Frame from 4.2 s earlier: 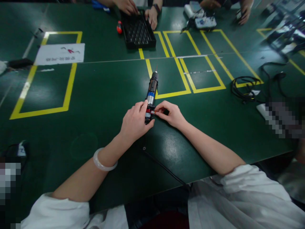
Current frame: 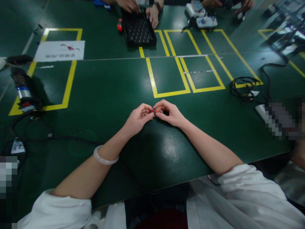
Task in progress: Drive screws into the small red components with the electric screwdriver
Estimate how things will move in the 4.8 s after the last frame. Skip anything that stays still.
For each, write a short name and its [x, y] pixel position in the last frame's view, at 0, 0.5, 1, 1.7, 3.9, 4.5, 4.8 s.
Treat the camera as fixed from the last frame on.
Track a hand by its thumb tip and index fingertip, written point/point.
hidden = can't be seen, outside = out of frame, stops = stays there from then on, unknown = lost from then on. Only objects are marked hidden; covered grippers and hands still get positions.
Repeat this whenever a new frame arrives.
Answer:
black and blue electric screwdriver: [23, 90] [23, 90] [23, 90] [23, 90] [34, 90] [129, 90] [146, 95]
left hand: [156, 115]/[153, 112] [156, 116]/[152, 111] [156, 115]/[152, 111] [155, 115]/[152, 111] [72, 101]/[39, 95] [137, 113]/[129, 96] [149, 119]/[144, 100]

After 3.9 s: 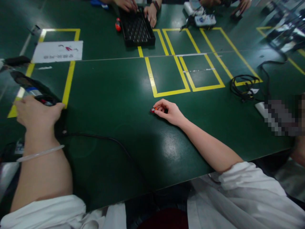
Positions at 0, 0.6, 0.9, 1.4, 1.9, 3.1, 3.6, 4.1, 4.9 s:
black and blue electric screwdriver: [32, 91] [129, 90] [145, 95] [146, 95] [147, 95] hidden hidden [49, 84] [49, 84]
small red and orange component: [154, 110] [155, 109] [154, 110] [152, 112] [152, 112] hidden hidden [52, 88] [153, 112]
left hand: [72, 102]/[38, 96] [137, 113]/[128, 96] [149, 119]/[144, 100] [151, 120]/[145, 101] [154, 116]/[147, 97] unknown

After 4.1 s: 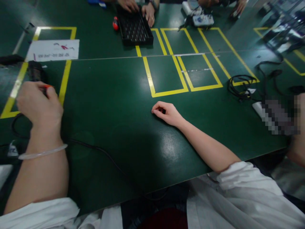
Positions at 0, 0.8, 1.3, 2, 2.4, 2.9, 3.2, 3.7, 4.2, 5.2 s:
small red and orange component: [47, 87] [151, 113] stops
left hand: [55, 88]/[48, 85] [147, 106]/[150, 103] [153, 116]/[149, 110] [153, 114]/[149, 109] [152, 114]/[148, 110] [151, 114]/[148, 109] [151, 115]/[150, 109] [152, 116]/[149, 109] [151, 115]/[150, 109] [150, 113]/[148, 110]

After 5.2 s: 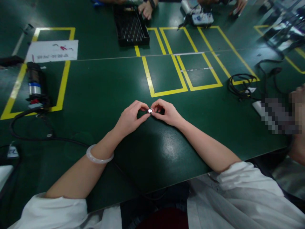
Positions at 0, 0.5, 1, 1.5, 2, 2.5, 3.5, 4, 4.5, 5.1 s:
black and blue electric screwdriver: [35, 86] [35, 86] [32, 86] [107, 88] [143, 96] [143, 95] [81, 91] [28, 92] stops
small red and orange component: [150, 111] [150, 110] [149, 111] [149, 109] [148, 111] [148, 112] [88, 107] [41, 107] [25, 100] [98, 108]
right hand: [152, 114]/[152, 111] [152, 113]/[152, 110] [150, 114]/[151, 111] [149, 112]/[150, 109] [151, 114]/[151, 111] [151, 112]/[150, 114] [153, 111]/[152, 112] [152, 111]/[152, 113] [152, 111]/[151, 113] [149, 120]/[149, 115]

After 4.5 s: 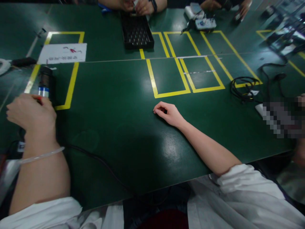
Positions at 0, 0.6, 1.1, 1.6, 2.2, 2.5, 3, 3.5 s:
small red and orange component: [38, 99] [104, 107] [154, 114] stops
left hand: [49, 99]/[45, 97] [155, 112]/[156, 103] [153, 110]/[152, 114] [155, 116]/[152, 114] [155, 116]/[152, 112] stops
right hand: [155, 111]/[155, 113] [153, 120]/[153, 115] [154, 118]/[155, 114] [153, 116]/[154, 112] stops

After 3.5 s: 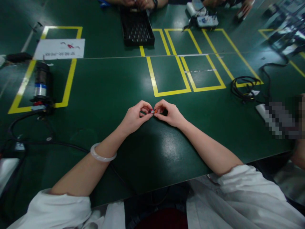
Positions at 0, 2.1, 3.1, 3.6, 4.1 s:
black and blue electric screwdriver: [41, 87] hidden [148, 95] stops

